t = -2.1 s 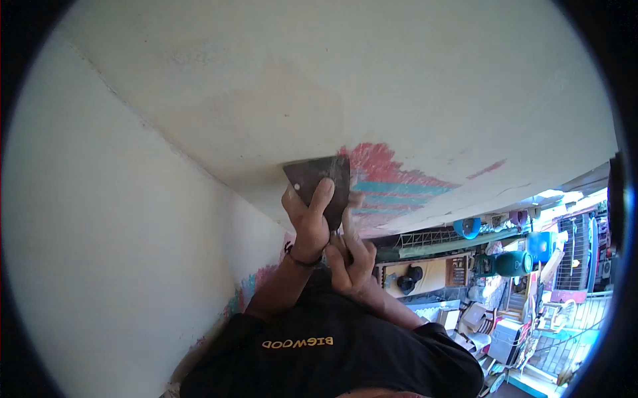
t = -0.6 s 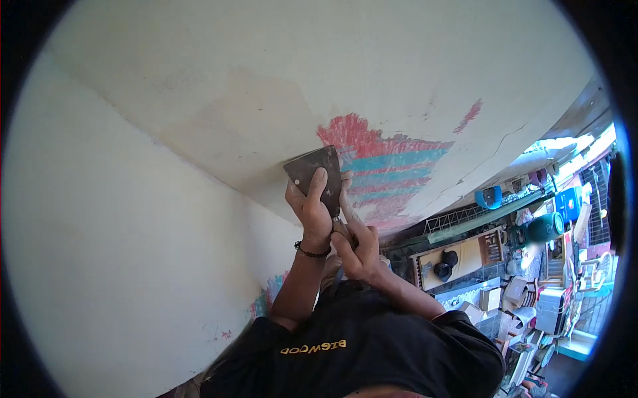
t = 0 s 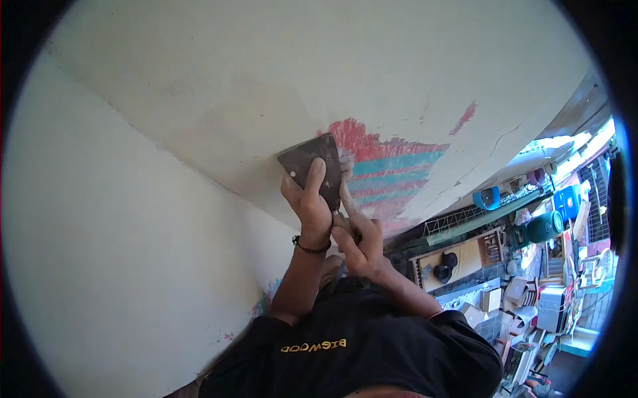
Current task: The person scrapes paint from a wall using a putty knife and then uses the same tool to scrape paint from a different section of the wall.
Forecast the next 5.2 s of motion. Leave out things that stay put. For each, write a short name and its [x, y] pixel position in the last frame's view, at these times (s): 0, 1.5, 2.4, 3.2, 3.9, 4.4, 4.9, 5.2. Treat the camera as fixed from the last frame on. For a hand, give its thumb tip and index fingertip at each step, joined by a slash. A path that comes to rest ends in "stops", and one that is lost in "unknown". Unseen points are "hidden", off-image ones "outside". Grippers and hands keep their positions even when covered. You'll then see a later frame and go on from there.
wide metal putty knife: [319, 169] [331, 182] [330, 176] [316, 190] [314, 187] [307, 170] [315, 185] [312, 180]
left hand: [319, 163]/[324, 157] [332, 171]/[334, 163] [331, 166]/[336, 160] [315, 180]/[317, 174] [312, 176]/[314, 168] [309, 160]/[308, 150] [315, 172]/[313, 162] [311, 169]/[314, 158]

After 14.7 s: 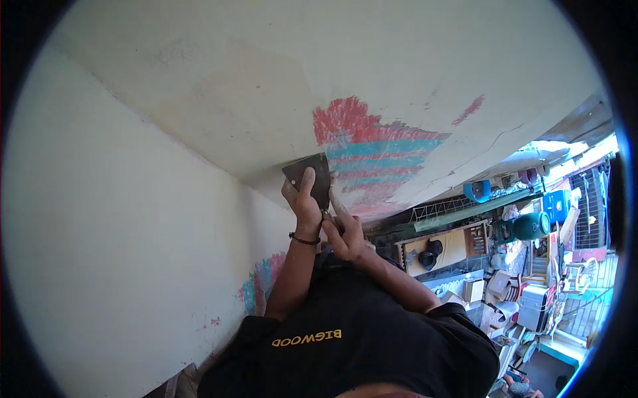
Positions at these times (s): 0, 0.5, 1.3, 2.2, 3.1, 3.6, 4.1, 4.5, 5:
wide metal putty knife: [311, 178] [312, 179] [312, 176] [313, 176] [314, 168] [311, 176] [304, 166] [310, 177] [310, 177]
left hand: [310, 168]/[311, 160] [309, 170]/[308, 165] [309, 168]/[310, 162] [311, 162]/[312, 158] [312, 158]/[314, 153] [307, 164]/[307, 159] [300, 157]/[301, 150] [306, 167]/[307, 160] [307, 168]/[308, 162]
right hand: [329, 222]/[334, 190] [329, 221]/[335, 186] [329, 218]/[333, 186] [331, 214]/[338, 181] [333, 209]/[340, 176] [331, 214]/[337, 182] [323, 208]/[327, 177] [326, 218]/[331, 189] [327, 218]/[332, 188]

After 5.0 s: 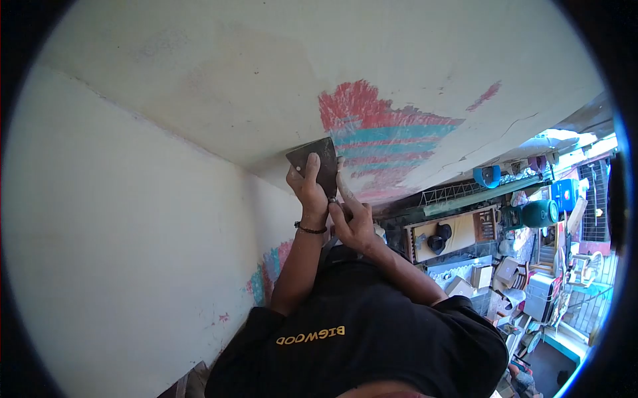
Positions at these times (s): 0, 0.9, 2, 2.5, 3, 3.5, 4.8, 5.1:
wide metal putty knife: [318, 165] [319, 167] [311, 155] [318, 163] [314, 153] [320, 165] stops
left hand: [314, 156]/[315, 149] [314, 154]/[316, 150] [305, 145]/[308, 136] [311, 152]/[310, 142] [308, 146]/[311, 140] [316, 148]/[317, 143] [320, 153]/[319, 145] [318, 157]/[317, 149]

